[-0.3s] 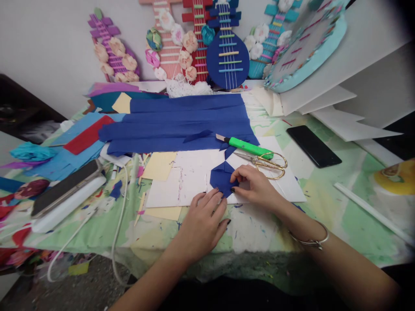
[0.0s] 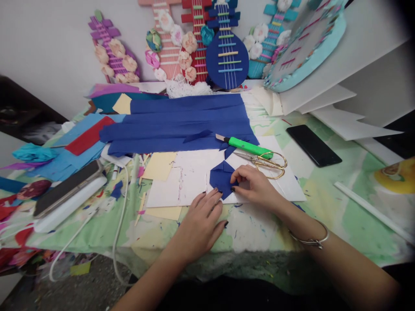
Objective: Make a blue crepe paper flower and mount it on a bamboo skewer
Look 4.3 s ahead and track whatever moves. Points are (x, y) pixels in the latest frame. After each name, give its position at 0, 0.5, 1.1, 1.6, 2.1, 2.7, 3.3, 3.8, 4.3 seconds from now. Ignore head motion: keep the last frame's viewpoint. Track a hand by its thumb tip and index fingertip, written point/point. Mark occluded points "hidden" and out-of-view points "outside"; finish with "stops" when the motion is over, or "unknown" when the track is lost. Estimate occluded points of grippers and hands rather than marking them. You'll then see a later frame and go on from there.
small folded blue crepe paper piece: (222, 178) (221, 177) (218, 180) (218, 185) (217, 183) (217, 164) (217, 166) (212, 161) (212, 162)
gold-handled scissors: (261, 162) (261, 162) (261, 162) (259, 160) (264, 158) (241, 157) (242, 164) (246, 172) (243, 175)
left hand: (224, 221)/(225, 205) (225, 221)/(227, 198) (213, 205)/(218, 192) (218, 182)/(214, 168) (219, 177)/(213, 170) (221, 153)/(217, 145) (226, 167)/(207, 135) (216, 158)/(214, 151) (216, 159)/(215, 149)
right hand: (236, 185)/(233, 184) (231, 209)/(222, 201) (233, 209)/(223, 202) (268, 173)/(259, 167) (266, 167)/(262, 158) (228, 166)/(235, 158) (230, 168)/(236, 162) (239, 166)/(234, 180) (230, 175)/(234, 184)

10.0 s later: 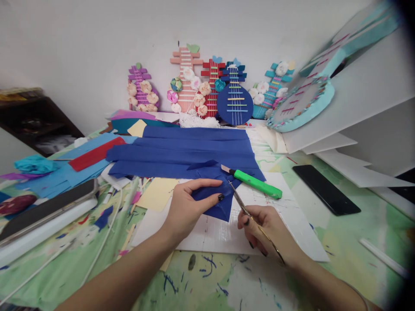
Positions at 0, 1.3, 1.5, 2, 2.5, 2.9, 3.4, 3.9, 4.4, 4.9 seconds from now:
small folded blue crepe paper piece: (217, 197) (216, 197) (216, 197) (216, 195) (219, 195) (224, 199) (225, 210) stops
gold-handled scissors: (251, 218) (249, 218) (249, 218) (253, 214) (254, 198) (265, 200) stops
left hand: (220, 195)/(221, 184) (219, 194)/(221, 184) (219, 194)/(221, 183) (220, 194)/(220, 182) (213, 178)/(222, 178) (210, 177)/(230, 184) (214, 226)/(219, 197) (214, 219)/(220, 219) (215, 228)/(219, 229) (213, 222)/(215, 226)
right hand: (237, 216)/(241, 231) (231, 220)/(242, 232) (231, 220)/(242, 232) (239, 211)/(244, 229) (262, 200)/(252, 196) (237, 216)/(234, 212) (241, 213)/(236, 219) (245, 218)/(241, 226) (243, 220)/(239, 225) (243, 218)/(242, 223)

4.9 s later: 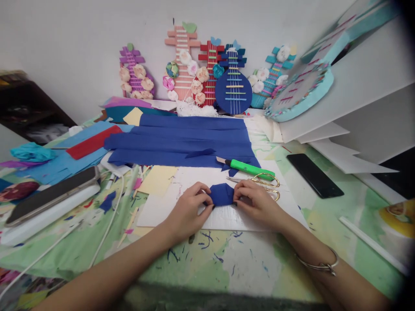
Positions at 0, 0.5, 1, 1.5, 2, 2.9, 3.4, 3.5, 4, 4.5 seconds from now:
small folded blue crepe paper piece: (222, 194) (221, 194) (221, 193) (220, 193) (222, 194) (224, 191) (216, 191) (215, 189) (223, 194) (222, 194)
left hand: (210, 204)/(212, 207) (211, 203)/(211, 206) (211, 202)/(210, 206) (211, 201)/(218, 202) (211, 205)/(215, 210) (203, 197)/(211, 193) (220, 209)/(218, 206) (216, 203)/(218, 205) (209, 195)/(215, 200) (208, 197)/(213, 199)
right hand: (238, 200)/(237, 205) (235, 197)/(237, 202) (235, 198)/(236, 202) (235, 197)/(226, 202) (235, 199)/(230, 208) (247, 195)/(232, 180) (238, 220)/(216, 202) (238, 213)/(219, 198) (240, 195)/(232, 194) (237, 194)/(232, 199)

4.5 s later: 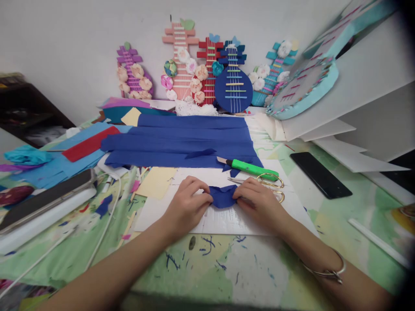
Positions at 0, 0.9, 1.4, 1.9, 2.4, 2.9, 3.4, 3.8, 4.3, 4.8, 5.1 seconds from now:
left hand: (209, 200)/(214, 202) (210, 203)/(213, 205) (209, 200)/(211, 204) (209, 199)/(209, 202) (209, 200)/(216, 200) (212, 210)/(220, 204) (212, 211)/(217, 207) (207, 212)/(211, 210) (208, 203)/(215, 201) (226, 191)/(223, 189) (231, 188)/(225, 187)
right hand: (239, 196)/(233, 201) (238, 199)/(233, 203) (237, 197)/(235, 202) (236, 197)/(237, 202) (237, 197)/(237, 200) (229, 202)/(222, 205) (241, 198)/(234, 206) (249, 199)/(241, 208) (228, 200)/(227, 183) (230, 199)/(226, 180) (231, 195)/(228, 181)

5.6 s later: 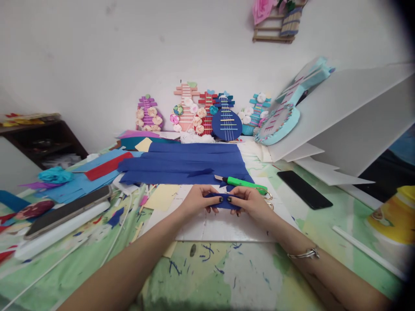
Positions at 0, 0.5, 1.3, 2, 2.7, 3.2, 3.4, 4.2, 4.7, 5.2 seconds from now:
small folded blue crepe paper piece: (224, 201) (225, 198) (226, 197) (226, 198) (228, 197) (226, 192) (226, 188) (226, 195) (226, 198) (228, 198)
left hand: (225, 198)/(222, 199) (224, 198)/(222, 196) (221, 198)/(225, 191) (217, 197)/(219, 196) (216, 198)/(211, 198) (215, 189)/(212, 184) (221, 190)/(218, 187) (221, 200)/(225, 202) (222, 200)/(222, 201) (223, 201)/(226, 200)
right hand: (227, 198)/(229, 198) (232, 200)/(230, 196) (237, 197)/(231, 190) (243, 204)/(242, 201) (244, 204)/(246, 203) (244, 200)/(239, 201) (236, 205)/(225, 196) (233, 198)/(231, 191) (233, 196)/(234, 195) (234, 196)/(237, 193)

